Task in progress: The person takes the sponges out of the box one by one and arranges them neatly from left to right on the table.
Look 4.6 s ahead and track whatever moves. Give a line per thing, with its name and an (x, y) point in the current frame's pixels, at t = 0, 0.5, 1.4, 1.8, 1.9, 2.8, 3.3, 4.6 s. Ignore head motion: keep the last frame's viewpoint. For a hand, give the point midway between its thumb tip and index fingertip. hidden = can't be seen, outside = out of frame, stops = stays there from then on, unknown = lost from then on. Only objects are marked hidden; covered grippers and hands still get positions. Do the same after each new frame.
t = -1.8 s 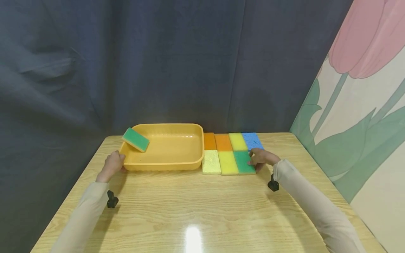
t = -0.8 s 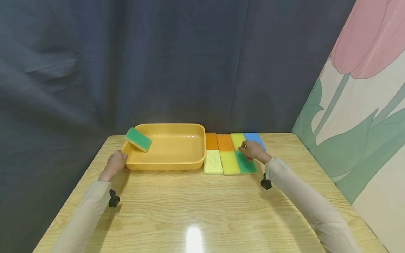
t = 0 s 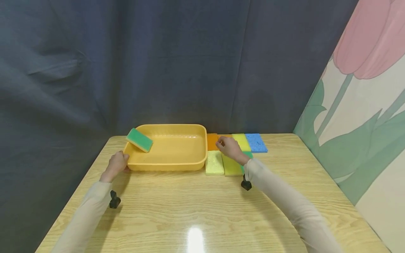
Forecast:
green and yellow sponge: (139, 141) (139, 141) (139, 141) (139, 141) (139, 141) (139, 141) (141, 140) (151, 145)
left hand: (130, 158) (130, 158) (130, 159) (130, 158) (130, 158) (129, 140) (133, 137) (141, 140)
right hand: (221, 145) (207, 142) (196, 145) (200, 144) (201, 144) (202, 147) stops

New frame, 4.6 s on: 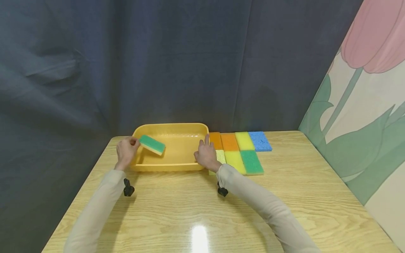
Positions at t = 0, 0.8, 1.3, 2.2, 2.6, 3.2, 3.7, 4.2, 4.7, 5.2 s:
green and yellow sponge: (152, 145) (175, 148) (179, 152) stops
left hand: (142, 140) (164, 146) (167, 149) (147, 143) (134, 143) (130, 148) (130, 148) stops
right hand: (204, 148) (203, 149) (203, 150) (204, 150) (204, 149) (203, 148) (202, 150) (195, 147) (192, 149) (193, 154)

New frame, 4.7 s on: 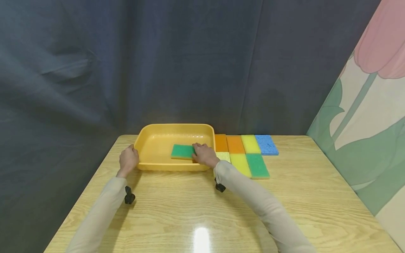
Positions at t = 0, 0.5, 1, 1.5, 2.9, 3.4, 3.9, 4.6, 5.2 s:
green and yellow sponge: (184, 152) (186, 152) (188, 151) (188, 151) (198, 140) (213, 135) (228, 135) (252, 143) (276, 155)
right hand: (197, 149) (198, 155) (198, 153) (197, 151) (208, 140) (223, 136) (238, 136) (265, 145) (288, 156)

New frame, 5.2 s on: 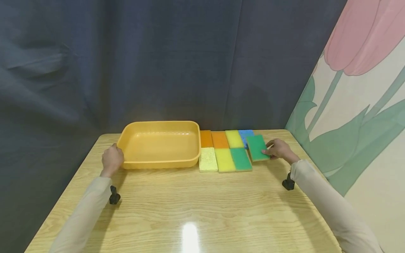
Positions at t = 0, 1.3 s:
green and yellow sponge: (258, 148) (258, 159)
right hand: (269, 149) (269, 160)

